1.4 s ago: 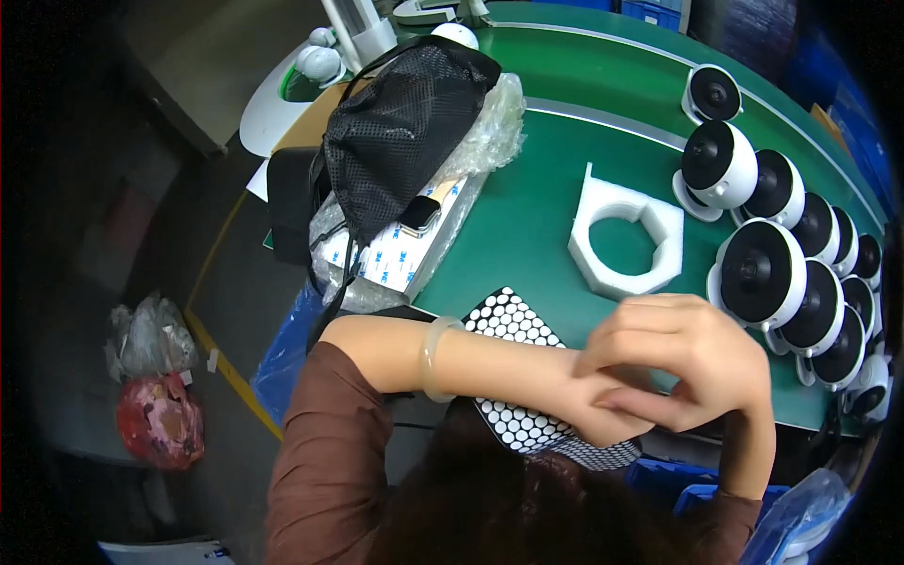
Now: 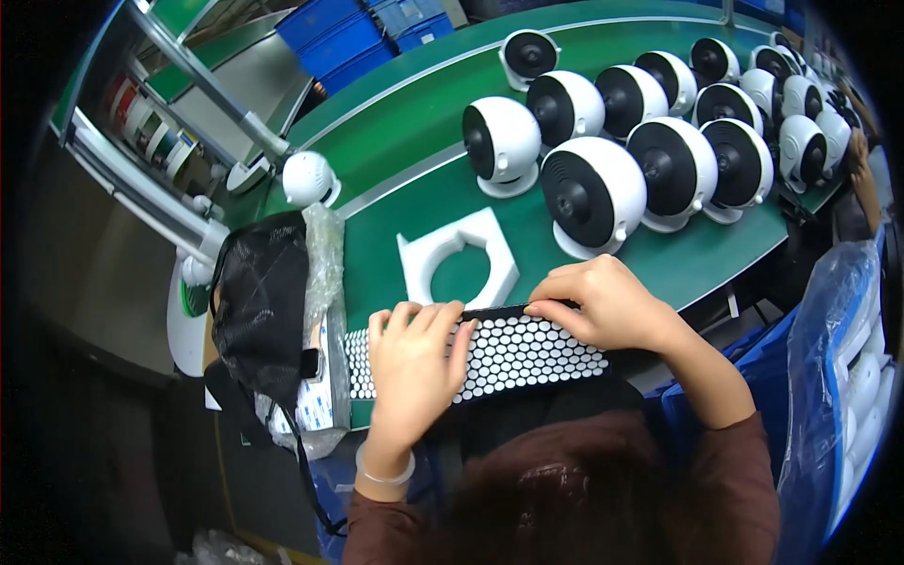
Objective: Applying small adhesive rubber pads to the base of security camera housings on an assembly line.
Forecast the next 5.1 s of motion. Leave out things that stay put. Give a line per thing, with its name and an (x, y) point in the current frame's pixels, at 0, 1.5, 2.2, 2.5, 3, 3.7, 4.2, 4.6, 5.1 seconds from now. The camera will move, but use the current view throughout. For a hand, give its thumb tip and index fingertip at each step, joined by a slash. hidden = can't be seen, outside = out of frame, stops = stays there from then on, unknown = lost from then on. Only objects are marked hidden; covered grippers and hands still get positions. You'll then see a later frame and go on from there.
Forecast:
sheet of round adhesive pads: (477, 353) (450, 380) (452, 361) (452, 362) (458, 367) (447, 379) (456, 374) (449, 377) (446, 378)
white round security camera: (309, 179) (351, 153) (439, 240) (436, 254) (428, 257) stops
left hand: (464, 322)/(457, 312) (521, 355)/(512, 348) (455, 333)/(451, 329) (465, 329)/(461, 326) (463, 340)/(463, 335) (476, 370)/(470, 363) (473, 346)/(473, 350) (462, 343)/(464, 350) (460, 340)/(461, 348)
right hand: (535, 313)/(541, 307) (359, 170)/(339, 122) (394, 181)/(411, 189) (500, 295)/(425, 171) (468, 254)/(396, 212) (524, 351)/(516, 335) (509, 344)/(499, 330) (503, 345)/(493, 334) (497, 343)/(485, 335)

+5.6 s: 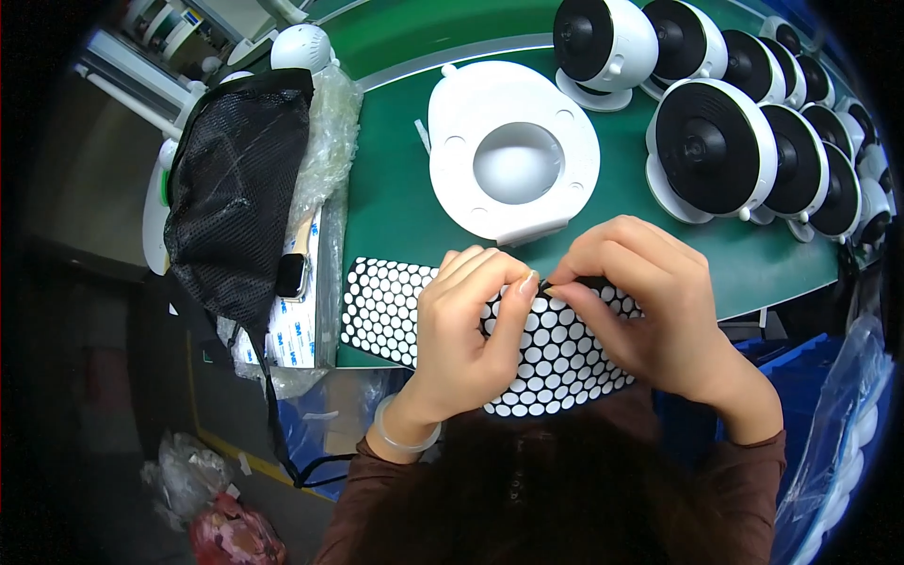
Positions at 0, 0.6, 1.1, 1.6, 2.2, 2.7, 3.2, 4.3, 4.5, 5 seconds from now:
sheet of round adhesive pads: (501, 335) (476, 316) (470, 308) (461, 310) (485, 338) (508, 340) (505, 339) (503, 306) (503, 306) (500, 336)
small black rubber pad: hidden (518, 248) (508, 219) (503, 218) (479, 218) stops
small black rubber pad: hidden hidden hidden hidden hidden hidden (545, 296) (574, 194) stops
left hand: (526, 281)/(523, 290) (488, 264)/(490, 266) (503, 253)/(507, 247) (501, 251)/(506, 250) (515, 311)/(517, 297) (527, 298)/(527, 296) (524, 296)/(520, 302) (510, 257)/(511, 257) (508, 257)/(508, 257) (488, 307)/(490, 294)
right hand: (573, 291)/(579, 279) (545, 251)/(545, 239) (538, 212)/(534, 204) (526, 212)/(530, 206) (570, 309)/(566, 291) (579, 296)/(583, 284) (574, 301)/(574, 281) (592, 189)/(595, 188) (585, 191)/(601, 192) (594, 297)/(576, 266)

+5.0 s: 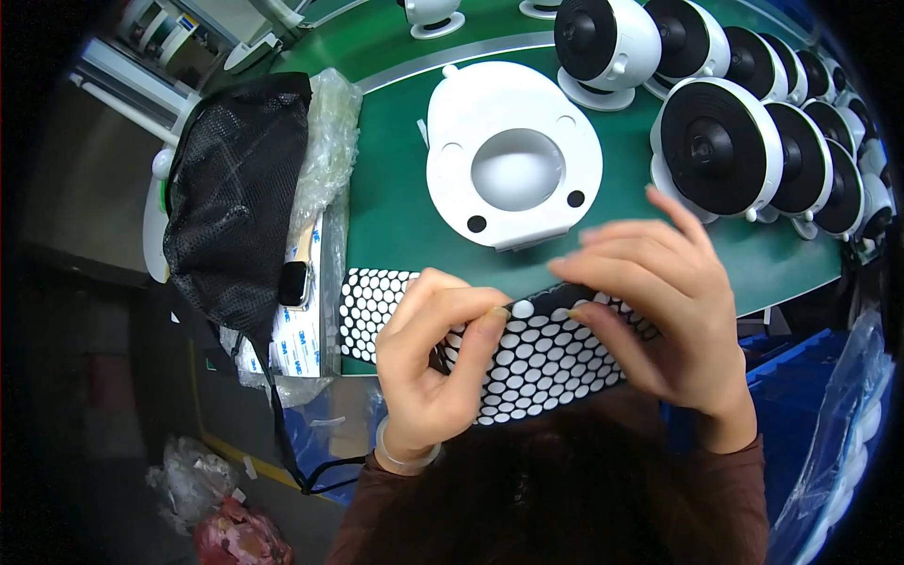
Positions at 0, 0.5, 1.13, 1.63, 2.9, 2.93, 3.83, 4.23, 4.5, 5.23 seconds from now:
sheet of round adhesive pads: (506, 346) (520, 341) (516, 347) (508, 344) (477, 310) (473, 311) (461, 314) (486, 341) (487, 351) (509, 341)
white round security camera: (513, 155) (513, 155) (513, 155) (513, 155) (505, 146) (501, 145) (492, 149) (505, 152) stops
small black rubber pad: hidden hidden (553, 303) (547, 299) (480, 159) (478, 160) (481, 162) (460, 161) stops
left hand: (493, 316)/(494, 304) (528, 310)/(535, 307) (523, 311)/(527, 310) (519, 307)/(522, 306) (499, 253)/(499, 250) (501, 252)/(501, 249) (499, 253)/(499, 247) (463, 316)/(469, 298) (489, 317)/(511, 290) (525, 293)/(521, 295)
right hand: (600, 304)/(582, 274) (590, 313)/(588, 294) (588, 310)/(589, 294) (582, 300)/(578, 289) (511, 140)/(514, 132) (509, 142)/(512, 135) (508, 149)/(511, 140) (594, 262)/(552, 211) (579, 307)/(572, 286) (587, 297)/(580, 280)

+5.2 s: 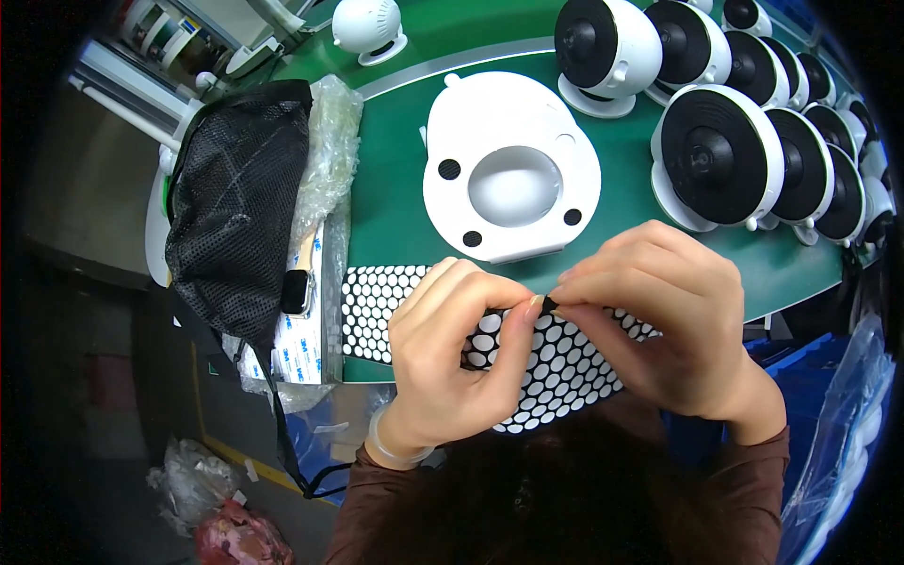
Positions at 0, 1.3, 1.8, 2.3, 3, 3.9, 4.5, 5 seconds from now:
sheet of round adhesive pads: (508, 350) (500, 344) (496, 344) (499, 346) (511, 314) (502, 322) (470, 344) (462, 337)
white round security camera: (511, 168) (511, 168) (511, 168) (511, 168) (511, 168) (475, 139) outside outside
small black rubber pad: hidden (540, 295) (537, 285) (541, 290) (583, 147) hidden hidden hidden
left hand: (525, 303)/(521, 305) (516, 289)/(511, 295) (513, 283)/(508, 288) (520, 287)/(514, 290) (489, 268)/(485, 265) (486, 278)/(486, 278) (491, 347)/(488, 342) (493, 349)/(488, 340)
right hand: (586, 308)/(579, 291) (577, 297)/(568, 284) (577, 297)/(565, 285) (574, 291)/(569, 278) (603, 138)/(604, 138) (509, 200)/(457, 126) (418, 24)/(422, 17) (495, 43)/(495, 42)

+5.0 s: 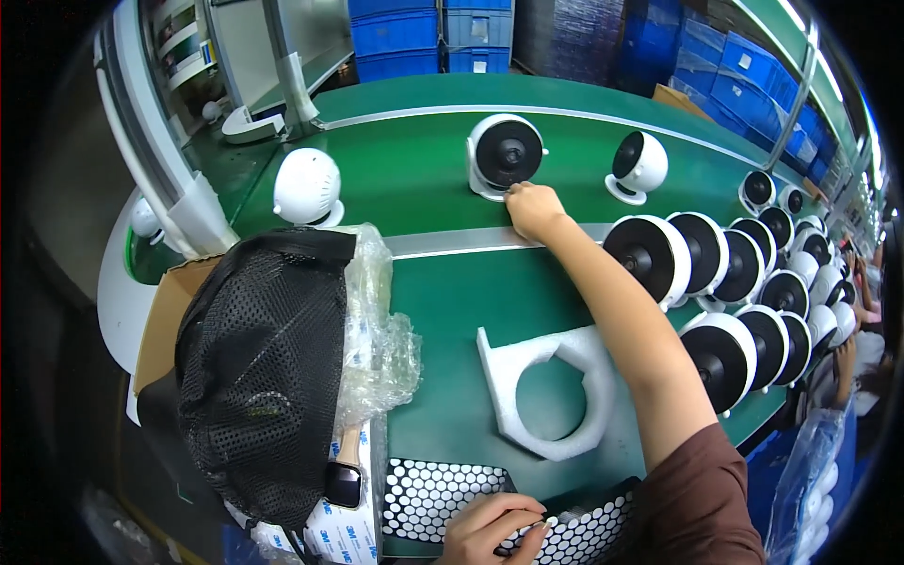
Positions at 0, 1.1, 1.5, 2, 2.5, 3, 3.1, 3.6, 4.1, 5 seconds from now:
sheet of round adhesive pads: (511, 520) (536, 512) (535, 516) (552, 550) (569, 538) (568, 545) (567, 545) (566, 543) (565, 540) (531, 526)
white round security camera: (308, 188) (530, 270) (539, 374) (575, 416) (575, 416) (575, 416) (575, 416) (575, 416) (575, 416) (598, 414)
small black rubber pad: hidden hidden hidden hidden hidden hidden hidden hidden (602, 502) (575, 464)
left hand: (538, 526)/(536, 521) (516, 502)/(517, 498) (541, 493)/(538, 489) (565, 527)/(569, 524) (589, 507)/(592, 511) (580, 508)/(582, 511) (581, 508)/(583, 512) (584, 508)/(585, 512) (581, 508)/(581, 512) (578, 482)/(576, 477)
right hand: (513, 208)/(512, 206) (567, 229)/(548, 203) (571, 331)/(548, 304) (626, 528)/(628, 522) (627, 505)/(636, 502) (622, 507)/(631, 505) (622, 504)/(631, 501) (619, 503)/(628, 502) (616, 498)/(624, 494) (595, 452)/(603, 450)

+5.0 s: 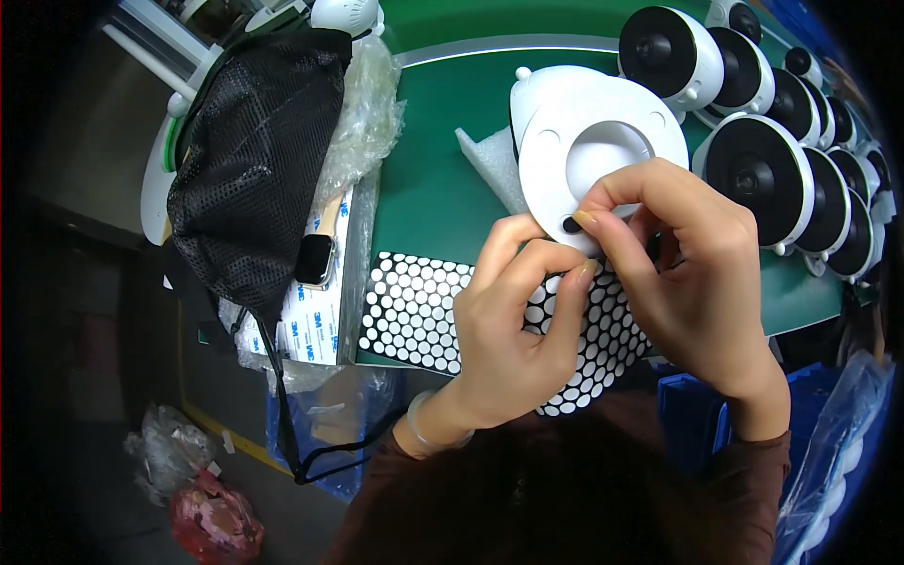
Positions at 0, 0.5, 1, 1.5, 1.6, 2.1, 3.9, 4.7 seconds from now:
sheet of round adhesive pads: (516, 325) (517, 324) (515, 326) (526, 351) (533, 358) (565, 362) (550, 362) (551, 352)
left hand: (583, 268)/(580, 259) (584, 270)/(581, 264) (584, 270)/(585, 265) (536, 320)/(544, 307) (548, 328)/(557, 313) (590, 330)/(598, 327) (571, 323)/(577, 323) (554, 304)/(559, 300)
right hand: (601, 216)/(610, 208) (607, 224)/(611, 218) (609, 220)/(612, 216) (653, 300)/(629, 260) (648, 329)/(630, 291) (646, 341)/(654, 320) (626, 331)/(632, 313) (633, 336)/(643, 322)

